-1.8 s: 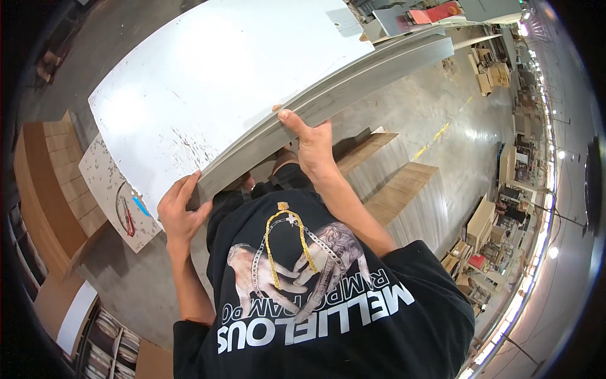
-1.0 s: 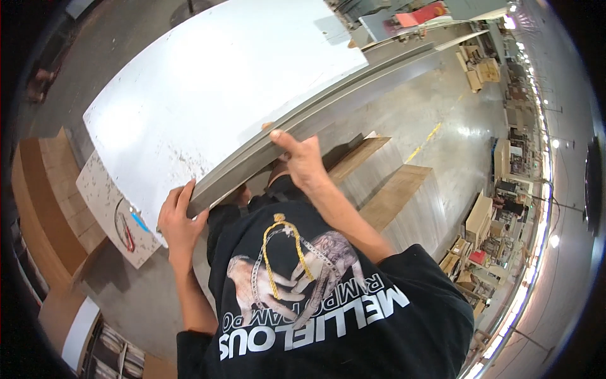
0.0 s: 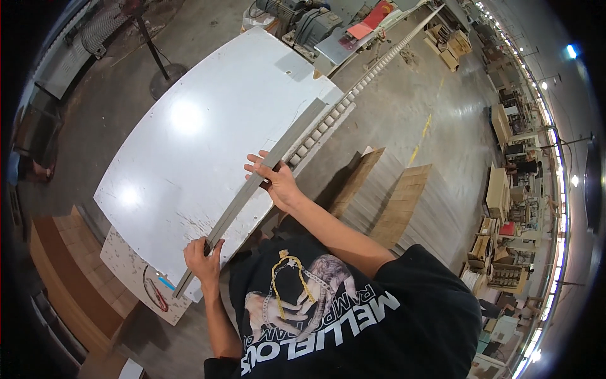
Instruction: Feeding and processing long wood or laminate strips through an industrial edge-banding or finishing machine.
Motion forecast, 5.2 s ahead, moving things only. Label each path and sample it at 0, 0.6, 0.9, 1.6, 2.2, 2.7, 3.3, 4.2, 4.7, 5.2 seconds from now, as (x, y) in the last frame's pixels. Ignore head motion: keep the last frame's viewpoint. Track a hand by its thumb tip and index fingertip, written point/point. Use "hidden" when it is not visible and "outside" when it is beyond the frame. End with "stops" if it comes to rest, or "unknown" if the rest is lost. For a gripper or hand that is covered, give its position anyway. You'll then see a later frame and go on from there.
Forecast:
bunch of long grey wood-grain strips: (251, 186) (244, 190) (252, 189) (251, 197) (243, 202) (252, 197) (257, 200) (235, 186) (232, 191) (231, 190)
left hand: (222, 242)/(206, 241) (214, 238)/(203, 235) (207, 243)/(196, 235) (191, 249)/(175, 241) (196, 255)/(181, 244) (196, 259)/(181, 247) (196, 257)/(182, 247) (175, 258)/(160, 257) stops
right hand: (256, 166)/(260, 153) (274, 144)/(274, 143) (297, 137)/(288, 139) (329, 143)/(299, 127) (284, 175)/(268, 130) (284, 189)/(266, 135) (293, 200)/(273, 137) (274, 197)/(263, 201) (267, 197)/(265, 208) (277, 185)/(267, 187)

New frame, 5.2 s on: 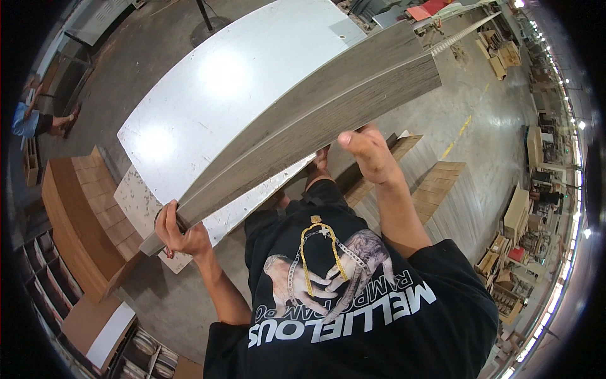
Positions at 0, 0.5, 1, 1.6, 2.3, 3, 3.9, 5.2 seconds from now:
bunch of long grey wood-grain strips: (276, 135) (272, 136) (273, 132) (276, 131) (273, 135) (272, 135) (262, 142) (251, 171)
left hand: (191, 202)/(172, 202) (191, 201)/(174, 200) (194, 200)/(176, 199) (196, 201)/(181, 199) (195, 202)/(183, 200) (204, 203)/(192, 201) (214, 202)/(204, 193) (240, 188)/(231, 179)
right hand: (337, 135)/(323, 136) (351, 115)/(347, 105) (350, 111)/(335, 108) (367, 109)/(344, 100) (358, 110)/(386, 79) (358, 107)/(372, 82) (349, 110)/(360, 86) (245, 353)/(238, 358)

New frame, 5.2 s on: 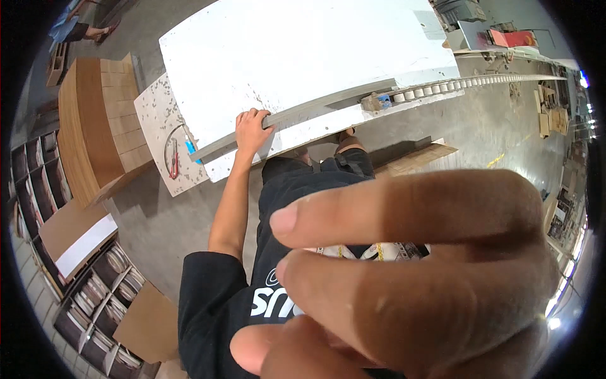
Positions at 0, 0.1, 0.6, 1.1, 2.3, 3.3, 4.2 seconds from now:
bunch of long grey wood-grain strips: (289, 114) (289, 114) (227, 141) (298, 107) stops
left hand: (273, 126)/(268, 114) (272, 127)/(267, 114) (271, 126)/(268, 113) (274, 125)/(268, 113) (246, 137)/(237, 133) (200, 164)/(199, 168) (208, 170)/(199, 167)
right hand: (284, 319)/(291, 330) (275, 324)/(279, 332) (284, 152)/(281, 139) (289, 220)/(264, 200) (321, 161)/(326, 142) (394, 111)/(383, 115) (392, 117)/(390, 119)

